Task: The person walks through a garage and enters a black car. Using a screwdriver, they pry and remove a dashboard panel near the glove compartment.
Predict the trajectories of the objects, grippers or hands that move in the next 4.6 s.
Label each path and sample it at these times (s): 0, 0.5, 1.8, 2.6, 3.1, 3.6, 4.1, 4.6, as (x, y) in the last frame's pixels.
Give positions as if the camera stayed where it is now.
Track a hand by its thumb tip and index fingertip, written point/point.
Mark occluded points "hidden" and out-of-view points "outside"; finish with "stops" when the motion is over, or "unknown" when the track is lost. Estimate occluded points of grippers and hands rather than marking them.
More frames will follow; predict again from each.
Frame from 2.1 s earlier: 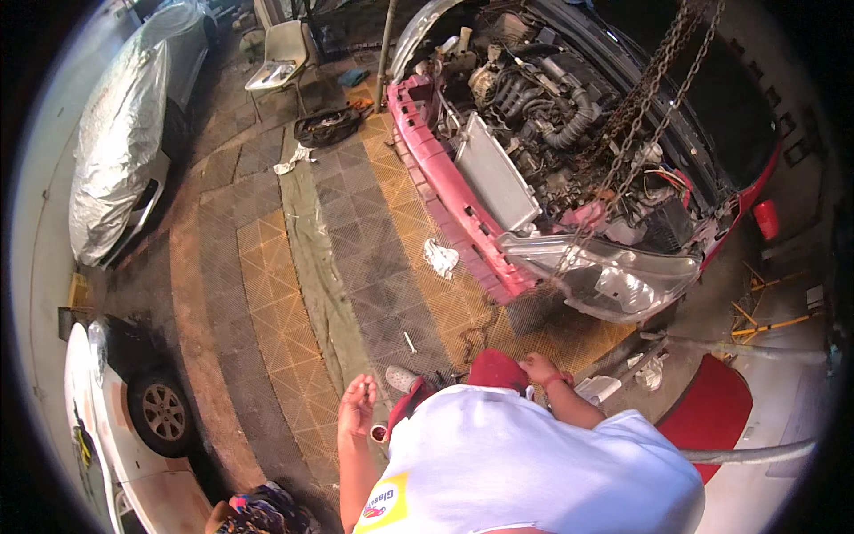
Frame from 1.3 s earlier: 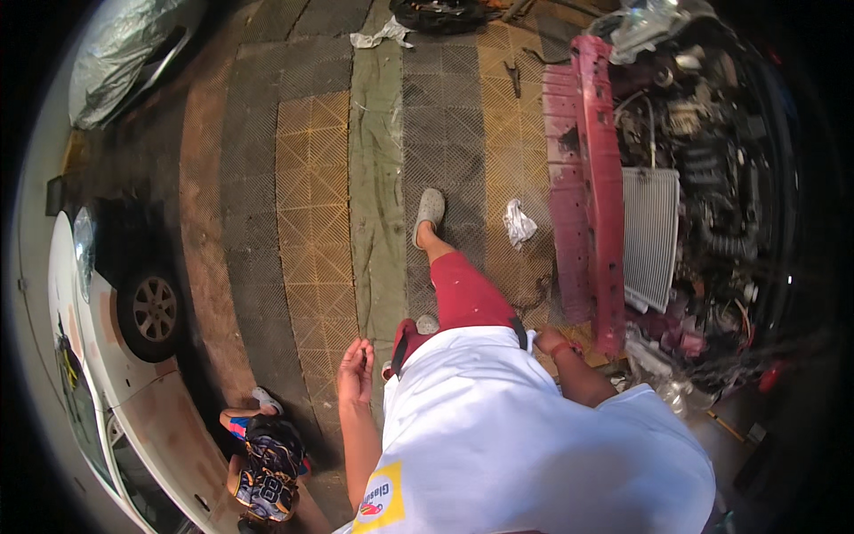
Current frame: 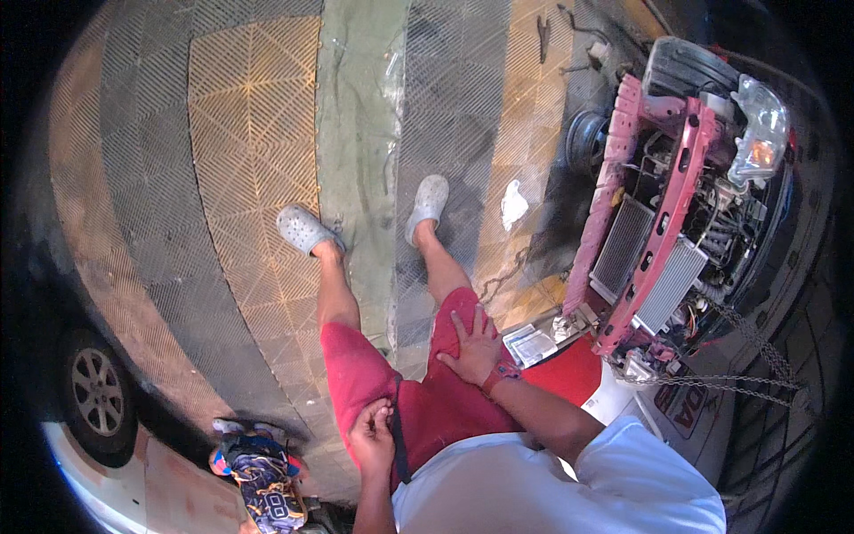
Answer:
small dark bolts: (384, 415) (382, 402) (597, 335) (618, 368) (585, 428) (419, 509) outside (282, 531)
left hand: (382, 409)/(386, 404) (383, 394)/(386, 390) (610, 339)/(602, 299) (627, 385)/(627, 331) (585, 447)/(596, 401) (405, 526)/(384, 513) outside outside/(265, 527)
right hand: (442, 357)/(457, 311) (443, 355)/(454, 314) (560, 262)/(557, 243) (576, 240)/(572, 219) (574, 211)/(566, 187) (557, 212)/(550, 181) (296, 227)/(295, 167) (139, 358)/(125, 320)

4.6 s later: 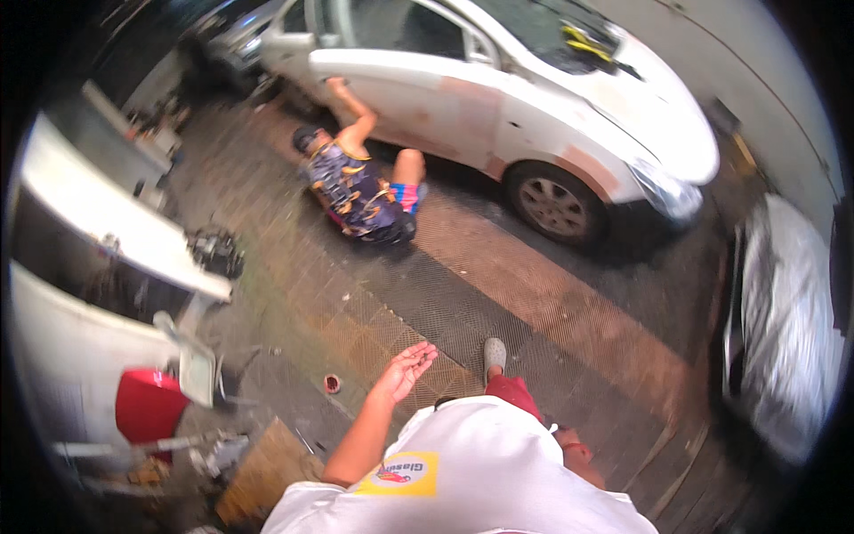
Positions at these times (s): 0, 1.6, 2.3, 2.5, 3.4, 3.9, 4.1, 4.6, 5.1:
small dark bolts: (415, 362) (224, 232) (192, 178) (186, 169) (183, 138) (182, 127) (180, 126) (177, 122) (166, 130)
left hand: (419, 356)/(426, 344) (221, 233)/(223, 229) (189, 179)/(193, 176) (184, 168)/(189, 165) (182, 139)/(184, 137) (181, 127)/(183, 125) (181, 125)/(183, 123) (175, 123)/(177, 121) (164, 131)/(165, 131)
right hand: (551, 428)/(561, 427) (297, 206)/(307, 206) (273, 165)/(283, 164) (262, 163)/(271, 163) (231, 122)/(233, 121) (231, 108)/(235, 108) (226, 103)/(230, 103) (207, 100)/(210, 100) (204, 108)/(207, 109)

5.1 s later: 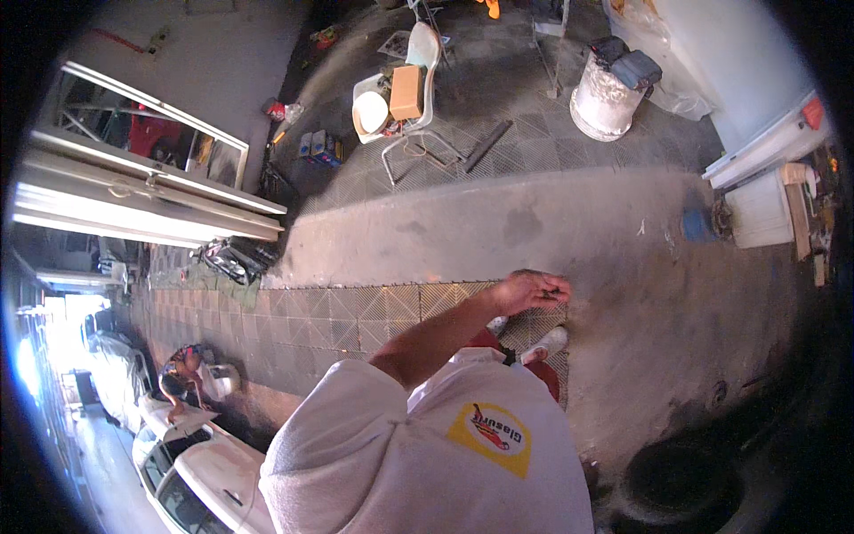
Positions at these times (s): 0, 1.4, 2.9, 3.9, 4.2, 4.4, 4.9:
long screwdriver with amber handle: hidden hidden hidden (266, 194) (267, 200) (271, 200) (286, 183)
small dark bolts: (550, 294) (329, 240) hidden hidden hidden hidden hidden
left hand: (549, 285)/(567, 287) (324, 236)/(327, 230) (264, 172)/(270, 171) (272, 199)/(272, 205) (274, 204)/(272, 209) (277, 209)/(275, 213) (297, 188)/(302, 191)
right hand: (565, 437)/(570, 433) (488, 164)/(497, 160) (321, 113)/(326, 114) (286, 152)/(289, 148) (285, 149)/(289, 145) (285, 146)/(289, 142) (294, 152)/(297, 149)

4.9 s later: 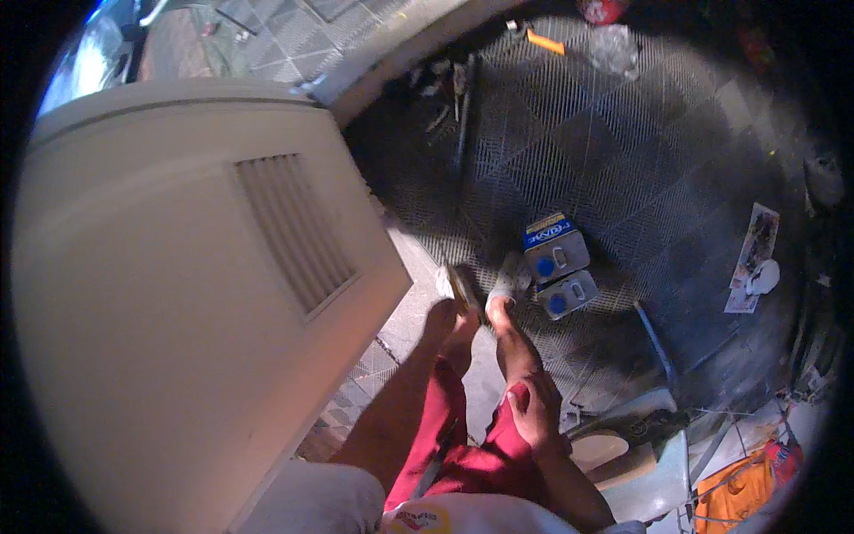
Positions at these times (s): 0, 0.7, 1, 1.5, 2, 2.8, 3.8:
long screwdriver with amber handle: (456, 287) (427, 457) (348, 484) (218, 410) (196, 287) (149, 131) hidden
left hand: (460, 307)/(462, 308) (380, 481)/(387, 473) (340, 497)/(338, 486) (254, 453)/(254, 442) (157, 368)/(159, 358) (87, 209)/(89, 201) (87, 105)/(90, 101)
right hand: (516, 392)/(528, 377) (438, 452)/(441, 452) (376, 490)/(383, 486) (234, 417)/(245, 419) (203, 302)/(213, 293) (151, 140)/(156, 134) (143, 48)/(146, 45)

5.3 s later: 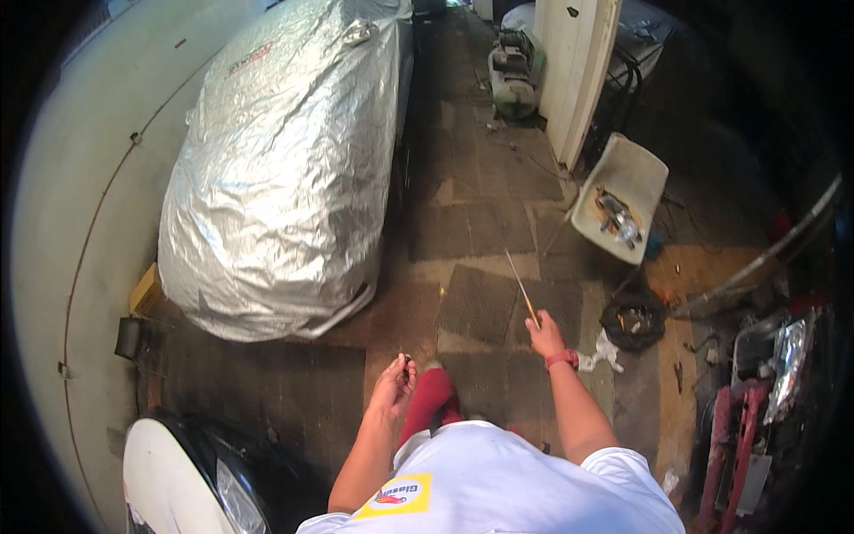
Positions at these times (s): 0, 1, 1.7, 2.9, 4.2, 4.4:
long screwdriver with amber handle: (524, 294) (538, 180) (474, 52) (454, 5) hidden hidden
small dark bolts: (404, 366) (432, 107) hidden (434, 11) outside outside
left hand: (400, 357)/(405, 359) (430, 103)/(432, 105) (437, 36)/(439, 39) (433, 10)/(435, 11) outside outside
right hand: (528, 324)/(536, 319) (532, 184)/(539, 191) (479, 54)/(482, 58) (462, 4)/(462, 4) (475, 18)/(478, 19) (475, 17)/(477, 19)

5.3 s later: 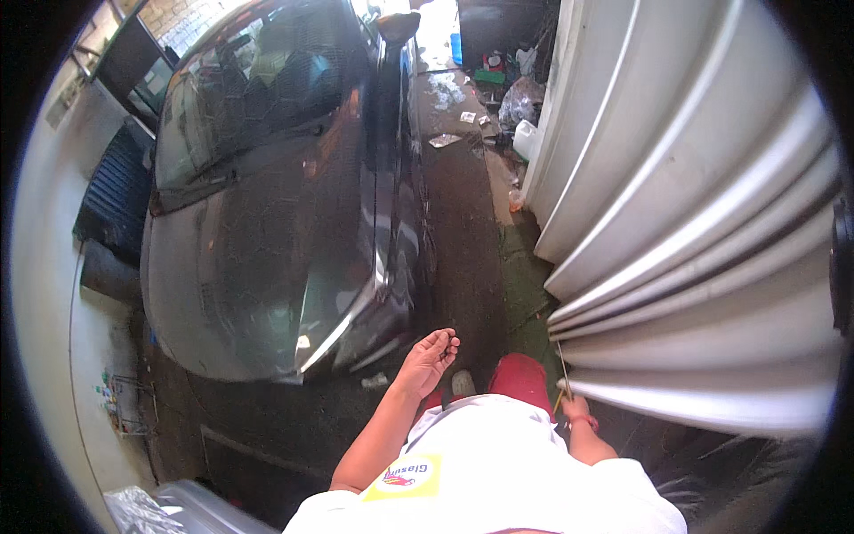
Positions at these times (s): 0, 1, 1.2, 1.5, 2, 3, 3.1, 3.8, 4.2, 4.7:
long screwdriver with amber handle: (563, 371) (494, 115) (512, 112) (514, 101) (458, 40) (446, 24) (446, 22) outside outside outside
small dark bolts: (447, 344) (433, 43) hidden hidden hidden hidden hidden hidden hidden hidden
left hand: (443, 337)/(452, 336) (430, 41)/(434, 43) (414, 11)/(419, 13) (406, 2)/(410, 5) (415, 5)/(417, 7) outside outside outside stops
right hand: (562, 400)/(567, 403) (501, 124)/(507, 127) (515, 118)/(522, 123) (519, 104)/(524, 108) (463, 45)/(466, 48) (448, 27)/(450, 28) (448, 25)/(449, 26) (438, 1)/(439, 2) (444, 0)/(444, 1) outside

